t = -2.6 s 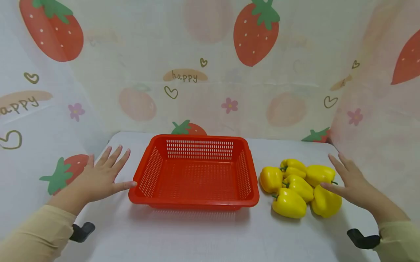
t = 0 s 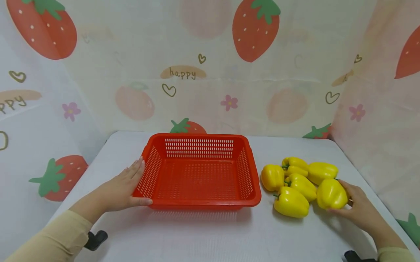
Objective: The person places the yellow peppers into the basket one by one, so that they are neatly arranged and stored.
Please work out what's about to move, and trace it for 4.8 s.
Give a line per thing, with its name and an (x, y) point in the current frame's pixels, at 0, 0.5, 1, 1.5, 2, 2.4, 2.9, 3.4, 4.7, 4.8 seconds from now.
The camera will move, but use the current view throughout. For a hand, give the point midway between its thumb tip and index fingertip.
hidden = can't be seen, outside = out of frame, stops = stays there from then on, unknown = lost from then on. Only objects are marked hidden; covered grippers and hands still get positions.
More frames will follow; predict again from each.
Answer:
yellow bell pepper: (331, 195) (332, 186) (323, 172) (304, 154) (285, 144) (269, 138) (251, 133) (231, 135) (191, 147) (189, 149)
right hand: (321, 189) (323, 180) (313, 167) (295, 153) (278, 142) (263, 137) (246, 133) (227, 134) (191, 146) (189, 147)

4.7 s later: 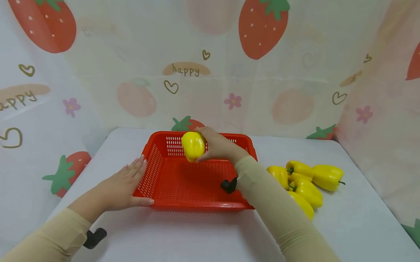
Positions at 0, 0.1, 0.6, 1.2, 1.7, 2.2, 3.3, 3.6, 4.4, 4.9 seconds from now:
yellow bell pepper: (193, 146) (190, 148) (178, 153) (173, 157) (172, 161) stops
right hand: (193, 145) (190, 146) (179, 151) (175, 154) (173, 158) (174, 159) (176, 159) (177, 153) (182, 145) (193, 140)

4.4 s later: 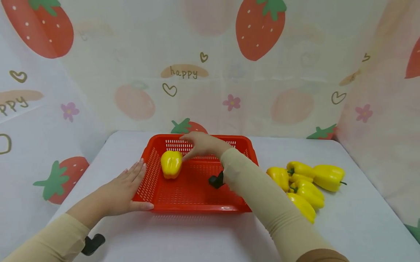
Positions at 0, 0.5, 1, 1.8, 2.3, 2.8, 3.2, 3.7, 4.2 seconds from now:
right hand: (181, 148) (192, 143) (215, 138) (256, 146) (273, 159) (284, 176) (286, 185) (286, 193) (283, 195)

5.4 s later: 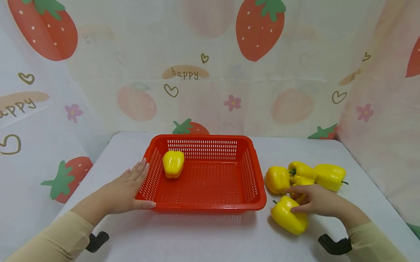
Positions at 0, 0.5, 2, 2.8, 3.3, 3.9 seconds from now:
yellow bell pepper: (290, 215) (291, 215) (289, 218) (287, 216) (287, 211) (291, 201)
right hand: (278, 197) (285, 203) (282, 207) (280, 205) (282, 201) (285, 193)

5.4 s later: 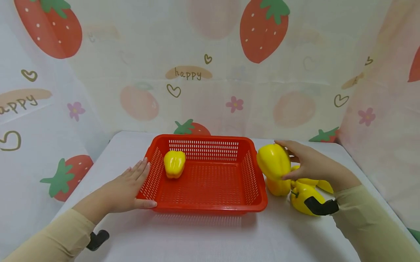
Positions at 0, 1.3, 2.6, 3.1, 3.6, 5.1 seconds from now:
yellow bell pepper: (274, 162) (235, 149) (208, 151) (203, 155) (201, 157) (199, 164)
right hand: (269, 157) (232, 146) (206, 150) (202, 151) (199, 153) (198, 160)

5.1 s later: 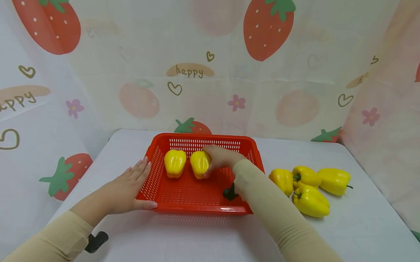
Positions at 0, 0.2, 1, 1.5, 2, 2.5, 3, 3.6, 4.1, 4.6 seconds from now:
right hand: (200, 160) (200, 160) (199, 158) (201, 156) (200, 150) (209, 141) (230, 134) (268, 141) (293, 168) (302, 187)

